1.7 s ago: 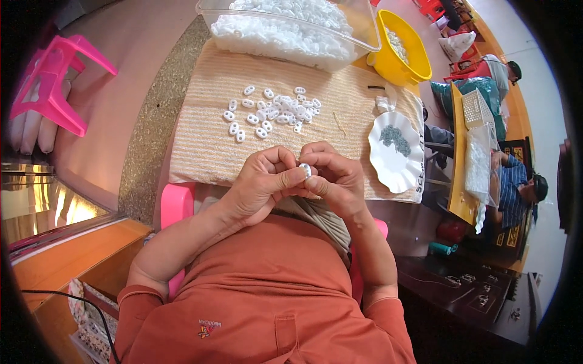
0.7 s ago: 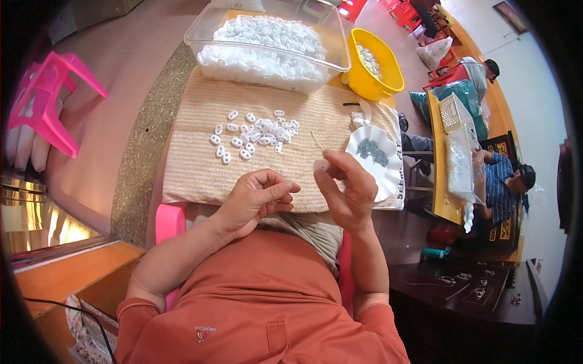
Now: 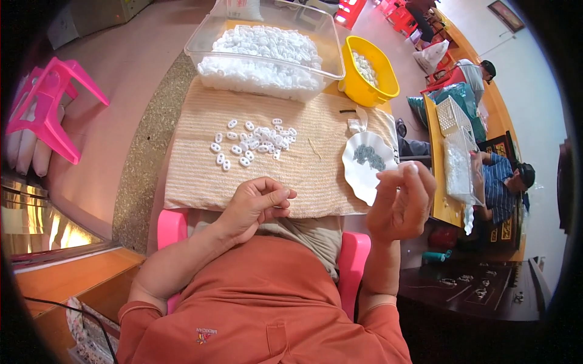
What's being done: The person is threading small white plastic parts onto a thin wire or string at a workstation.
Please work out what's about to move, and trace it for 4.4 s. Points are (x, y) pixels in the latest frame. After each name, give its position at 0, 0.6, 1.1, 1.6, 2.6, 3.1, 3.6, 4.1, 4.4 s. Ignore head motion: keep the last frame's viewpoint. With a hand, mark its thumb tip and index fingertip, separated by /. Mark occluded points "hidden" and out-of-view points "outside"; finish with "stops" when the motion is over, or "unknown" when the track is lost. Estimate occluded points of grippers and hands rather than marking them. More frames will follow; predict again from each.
right hand: (392, 171)/(410, 161) (421, 87)/(436, 78) (383, 100)/(387, 93) (369, 152)/(371, 147) (362, 168)/(363, 168) (360, 170)/(363, 170) (365, 172)/(365, 168) (364, 169)/(365, 165) (306, 169)/(302, 163)

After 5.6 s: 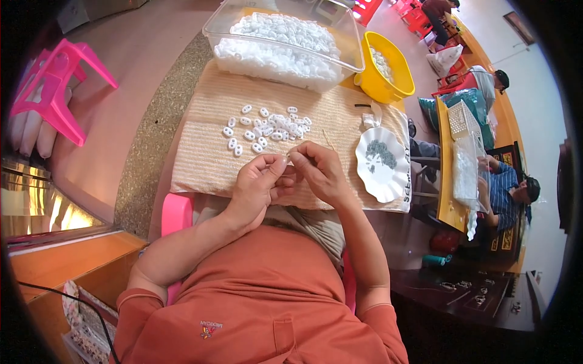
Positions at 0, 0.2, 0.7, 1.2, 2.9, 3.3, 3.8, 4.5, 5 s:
small white plastic plunger insert: (289, 159) (291, 163) (292, 164) (294, 167) (294, 170) (293, 166) (292, 168) (290, 169) (288, 173)
left hand: (283, 162)/(285, 161) (282, 163)/(287, 166) (286, 166)/(287, 161) (286, 168)/(289, 165) (289, 172)/(291, 170) (286, 167)/(288, 165) (287, 168)/(289, 163) (286, 170)/(289, 164) (287, 175)/(288, 169)
right hand: (295, 155)/(294, 158) (297, 160)/(293, 165) (302, 164)/(294, 156) (301, 166)/(295, 161) (300, 177)/(298, 174) (300, 168)/(297, 166) (301, 166)/(297, 165) (297, 170)/(295, 171) (294, 173)/(292, 175)

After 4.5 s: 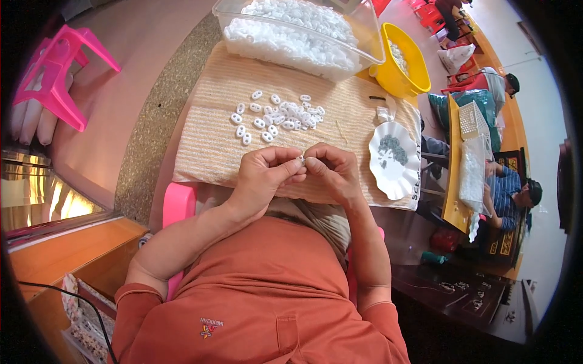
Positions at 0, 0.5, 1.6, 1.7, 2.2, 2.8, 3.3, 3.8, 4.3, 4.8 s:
small white plastic plunger insert: (301, 160) (299, 165) (299, 162) (299, 161) (290, 152) (288, 152) (290, 154) (291, 159) stops
tiny metal spring: hidden hidden hidden hidden (296, 150) (295, 148) (296, 151) (297, 157) stops
white oval two-hole cord lock: hidden hidden hidden hidden hidden (303, 143) (309, 150) (320, 144) (324, 145) (313, 153)
left hand: (297, 161)/(299, 155) (297, 167)/(299, 161) (295, 165)/(298, 157) (295, 164)/(298, 156) (285, 155)/(287, 149) (283, 155)/(285, 148) (284, 158)/(285, 150) (284, 161)/(285, 153) stops
right hand: (308, 161)/(306, 162) (305, 165)/(302, 167) (308, 162)/(303, 162) (308, 160)/(303, 161) (301, 136)/(300, 126) (304, 151)/(304, 138) (312, 154)/(309, 146) (321, 148)/(318, 140) (327, 148)/(325, 141) (315, 162)/(312, 146)

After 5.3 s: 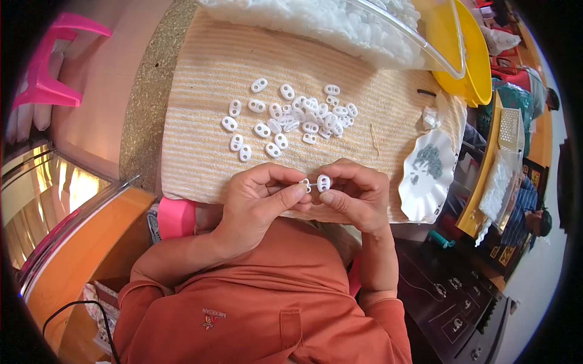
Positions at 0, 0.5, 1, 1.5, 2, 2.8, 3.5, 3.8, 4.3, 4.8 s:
white oval two-hole cord lock: (323, 183) (323, 184) (324, 181) (322, 181) (319, 184) (318, 186) (321, 203) (320, 211) (321, 203) (374, 177)
left hand: (299, 189)/(302, 178) (299, 189)/(302, 178) (299, 187)/(302, 176) (299, 188)/(303, 174) (302, 190)/(306, 177) (304, 191)/(310, 178) (313, 205)/(310, 190) (311, 216)/(304, 201) (313, 207)/(305, 199) (312, 194)/(311, 192)
right hand: (324, 197)/(322, 171) (323, 198)/(321, 172) (324, 195)/(322, 169) (324, 193)/(321, 168) (321, 197)/(317, 172) (320, 199)/(317, 174) (323, 216)/(320, 190) (321, 223)/(317, 198) (319, 216)/(319, 195) (368, 186)/(382, 172)

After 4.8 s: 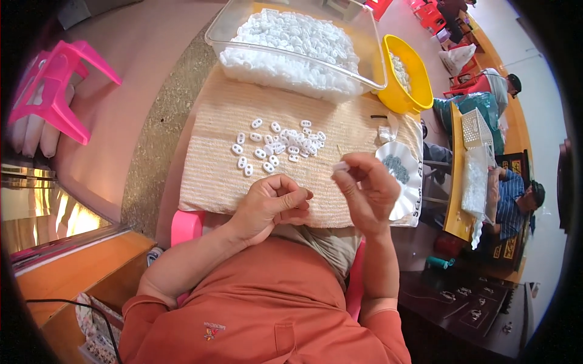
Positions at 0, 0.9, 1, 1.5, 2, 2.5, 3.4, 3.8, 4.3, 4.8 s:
left hand: (299, 192)/(299, 193) (305, 199)/(304, 199) (306, 199)/(304, 200) (307, 198)/(303, 199) (306, 197)/(304, 198) (306, 197)/(303, 198) (297, 187)/(303, 189) (297, 189)/(302, 193) (301, 194)/(298, 198) (307, 202)/(301, 200)
right hand: (337, 174)/(344, 161) (380, 120)/(383, 112) (347, 137)/(349, 128) (320, 157)/(321, 146) (323, 155)/(322, 147) (321, 153)/(323, 147) (309, 190)/(310, 183) (307, 198)/(306, 189) (318, 204)/(314, 197) (397, 180)/(398, 173)

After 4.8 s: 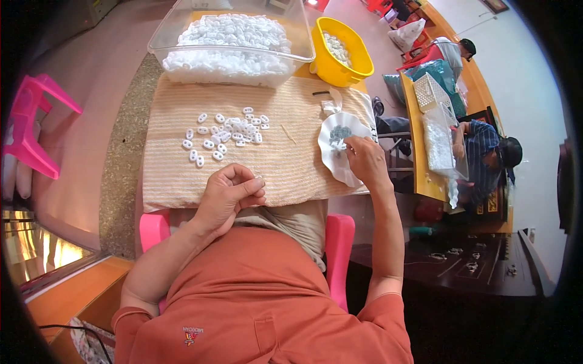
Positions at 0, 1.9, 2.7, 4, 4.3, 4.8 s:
right hand: (350, 148)/(349, 142) (346, 146)/(346, 144) (350, 151)/(349, 148) (275, 185)/(269, 182) stops

